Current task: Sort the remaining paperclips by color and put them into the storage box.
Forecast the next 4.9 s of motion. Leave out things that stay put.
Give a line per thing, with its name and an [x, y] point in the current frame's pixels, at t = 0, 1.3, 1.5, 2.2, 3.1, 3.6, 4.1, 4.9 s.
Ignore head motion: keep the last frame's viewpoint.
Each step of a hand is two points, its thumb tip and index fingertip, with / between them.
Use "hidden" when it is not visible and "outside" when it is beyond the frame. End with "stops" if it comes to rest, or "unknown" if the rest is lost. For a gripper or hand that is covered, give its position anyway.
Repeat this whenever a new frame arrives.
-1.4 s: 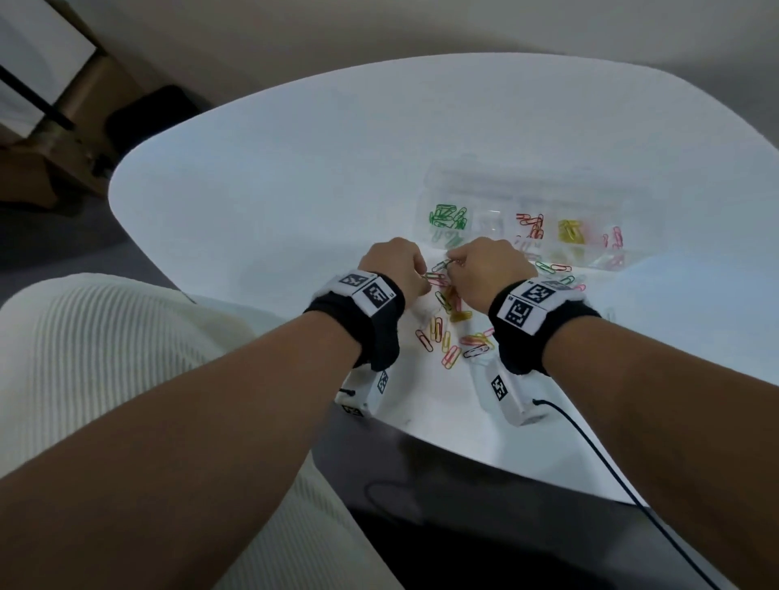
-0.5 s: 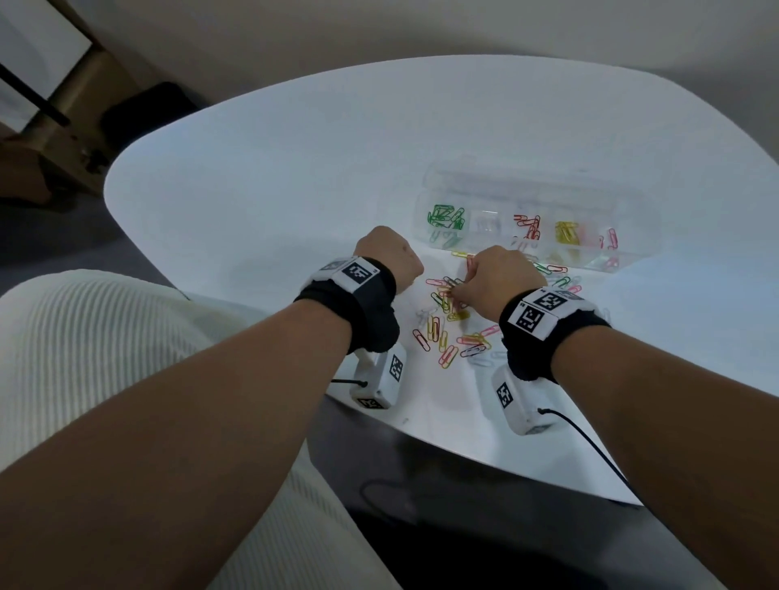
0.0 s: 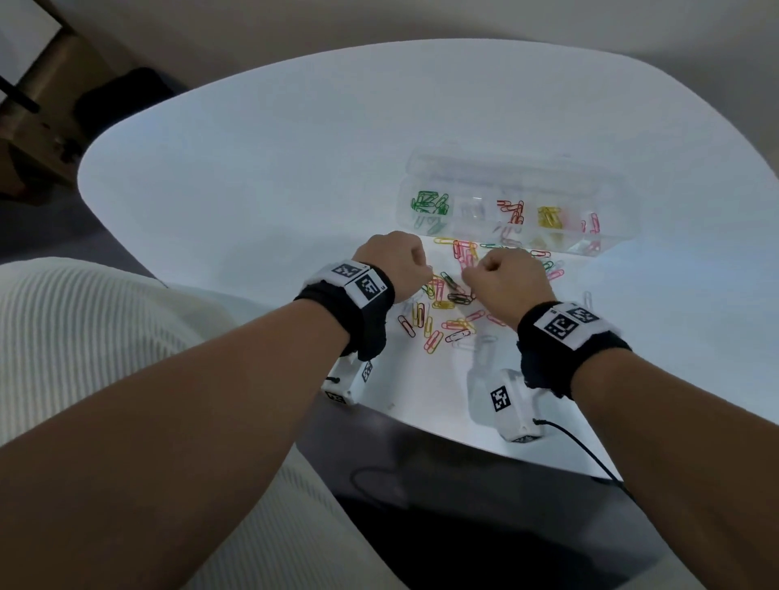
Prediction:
bunch of green paperclips: hidden [442, 217] hidden hidden [403, 188] hidden hidden hidden
bunch of green paperclips: hidden hidden [514, 304] hidden [459, 202] hidden hidden hidden
left hand: [427, 265]/[422, 271] [444, 226]/[440, 227] [463, 195]/[439, 208] [440, 248]/[449, 269] [417, 138]/[418, 157] [430, 141]/[433, 150] [473, 283]/[485, 287] [472, 346]/[480, 341]
right hand: [469, 276]/[483, 289] [511, 275]/[519, 277] [513, 258]/[511, 290] [475, 285]/[476, 293] [464, 107]/[449, 157] [561, 154]/[522, 177] [535, 299]/[528, 300] [487, 359]/[503, 367]

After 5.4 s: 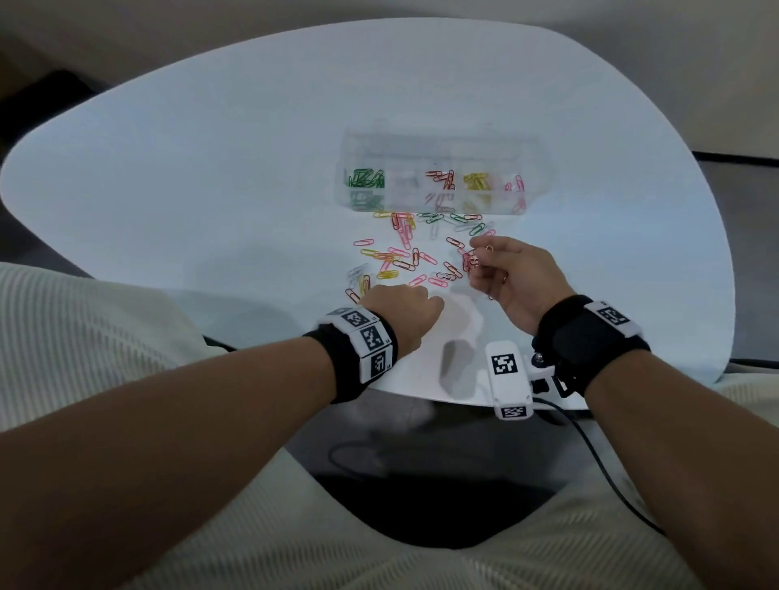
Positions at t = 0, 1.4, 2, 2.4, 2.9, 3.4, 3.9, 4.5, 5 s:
left hand: [413, 319]/[423, 308] [407, 285]/[416, 284] [412, 264]/[410, 268] [384, 245]/[391, 251] [368, 240]/[391, 248] [382, 278]/[373, 269] [379, 272]/[365, 265] [380, 274]/[362, 264] [368, 263]/[360, 253]
right hand: [476, 256]/[472, 246] [487, 246]/[482, 235] [476, 277]/[490, 289] [481, 269]/[491, 285] [531, 251]/[534, 258] [486, 290]/[488, 286] [477, 270]/[479, 275] [479, 260]/[479, 264] [481, 262]/[483, 264]

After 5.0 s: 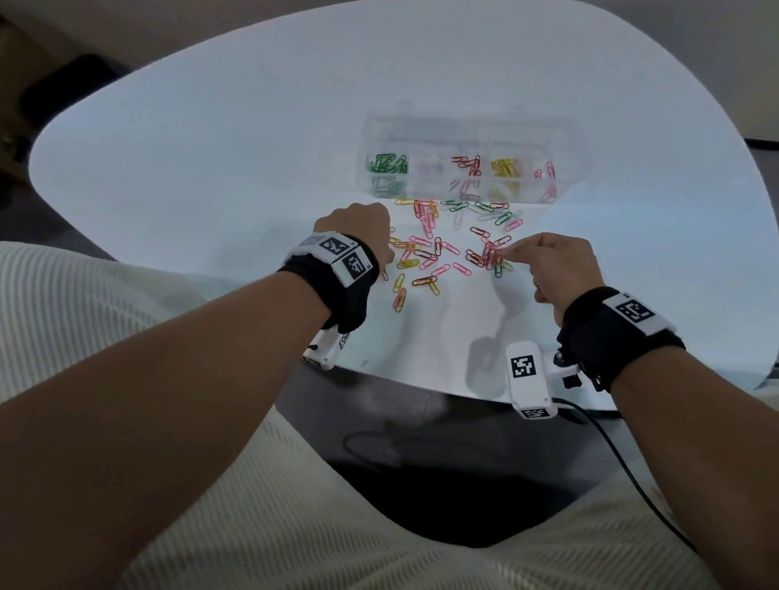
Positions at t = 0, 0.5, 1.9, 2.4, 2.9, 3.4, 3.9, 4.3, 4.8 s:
left hand: [389, 251]/[381, 241] [412, 243]/[404, 244] [413, 111]/[419, 142] [421, 95]/[421, 129] [426, 103]/[430, 106] [393, 276]/[397, 272] [401, 276]/[410, 264] [389, 233]/[390, 246] [412, 256]/[412, 250]
right hand: [508, 252]/[509, 255] [519, 251]/[519, 249] [441, 108]/[444, 121] [452, 70]/[435, 118] [520, 99]/[495, 119] [426, 287]/[437, 280] [443, 293]/[453, 272] [447, 302]/[465, 299] [487, 289]/[490, 298]

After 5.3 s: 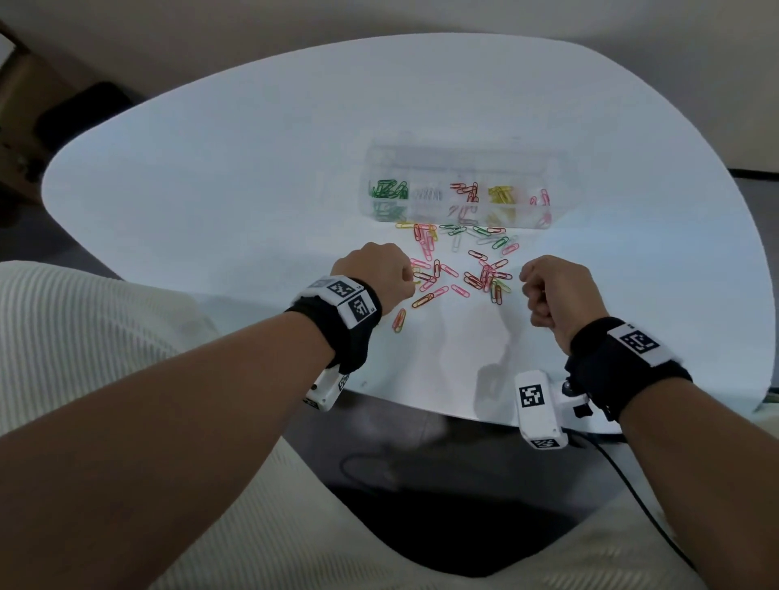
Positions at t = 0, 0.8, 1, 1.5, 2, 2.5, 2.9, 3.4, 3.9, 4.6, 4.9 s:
green paperclip: [500, 287] [494, 291] [492, 294] [466, 308] stops
bunch of yellow paperclips: hidden hidden hidden hidden hidden [418, 270] [453, 232] [495, 187] hidden hidden hidden
left hand: [412, 279]/[410, 282] [410, 252]/[406, 260] [410, 238]/[405, 251] [442, 253]/[415, 253] [441, 240]/[443, 268] [439, 240]/[435, 270] [445, 239]/[442, 246] [494, 179]/[501, 184] [528, 153]/[535, 153] [494, 290]/[497, 280] [498, 289]/[503, 286]
right hand: [530, 290]/[529, 282] [492, 295]/[512, 298] [497, 295]/[509, 295] [488, 291]/[488, 290] [480, 289]/[489, 287] [477, 281]/[496, 298] [525, 209]/[530, 218] [518, 123]/[514, 158] [606, 154]/[588, 158] [505, 296]/[498, 295] [513, 303]/[510, 303]

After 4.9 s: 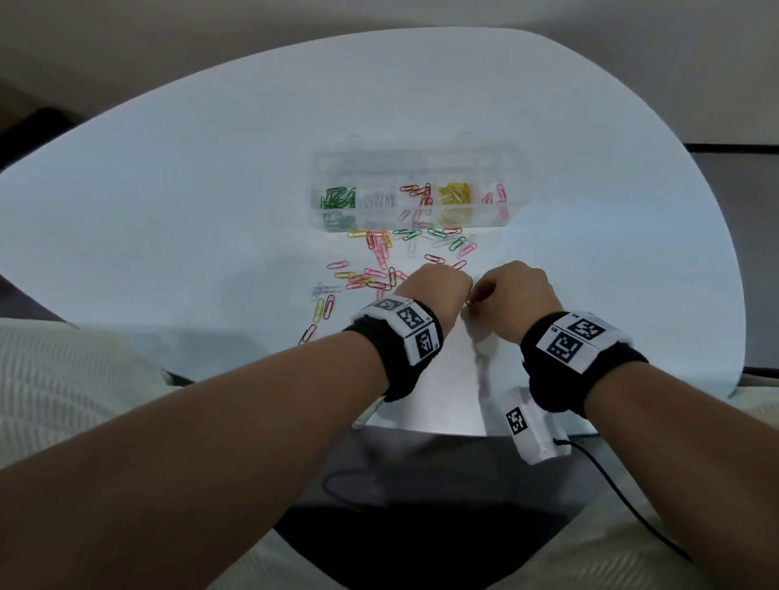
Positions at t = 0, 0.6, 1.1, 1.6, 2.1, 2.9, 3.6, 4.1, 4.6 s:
red paperclip: hidden hidden [456, 266] [456, 266] [456, 266] [456, 266] [461, 285] [460, 292] hidden
left hand: [455, 293]/[462, 289] [441, 328]/[456, 304] [456, 330]/[457, 325] [443, 285]/[439, 304] [437, 323]/[445, 309] [407, 307]/[423, 306] [427, 294]/[420, 293] [418, 273]/[422, 274] [435, 275]/[427, 266]
right hand: [471, 306]/[468, 307] [470, 301]/[470, 303] [479, 264]/[472, 286] [466, 295]/[473, 297] [461, 305]/[479, 313] [471, 270]/[465, 264] [466, 283]/[469, 283] [460, 294]/[470, 293] [463, 306]/[479, 302]

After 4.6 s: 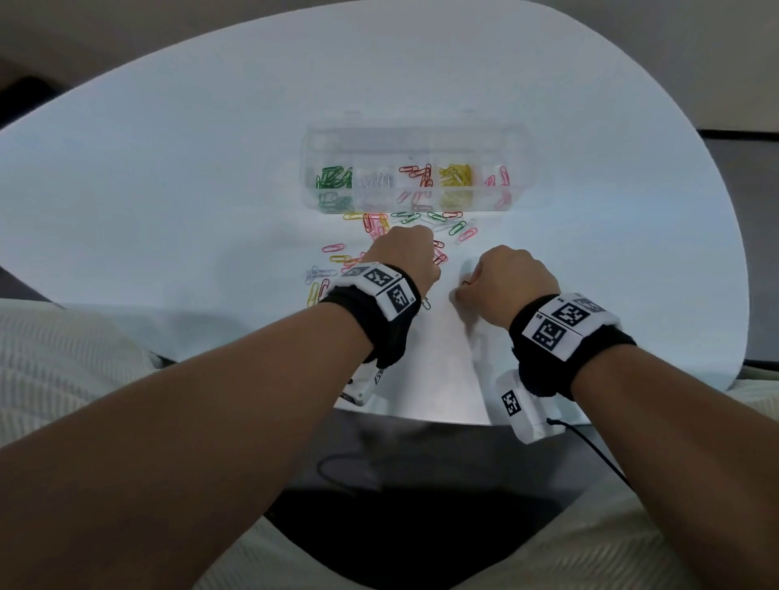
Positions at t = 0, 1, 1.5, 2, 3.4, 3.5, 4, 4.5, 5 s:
green paperclip: [425, 302] [425, 302] [425, 302] [425, 302] hidden hidden hidden [446, 319] [452, 312]
left hand: [434, 261]/[426, 251] [406, 223]/[396, 232] [384, 137]/[411, 147] [415, 139]/[423, 141] [397, 284]/[409, 275] [397, 287]/[408, 277] [404, 254]/[412, 259] [378, 243]/[406, 246] [400, 252]/[400, 253]
right hand: [462, 293]/[479, 289] [460, 237]/[478, 246] [419, 106]/[425, 125] [476, 81]/[463, 107] [422, 292]/[423, 279] [429, 290]/[428, 276] [431, 297]/[446, 272] [434, 298]/[441, 291] [487, 250]/[486, 262]

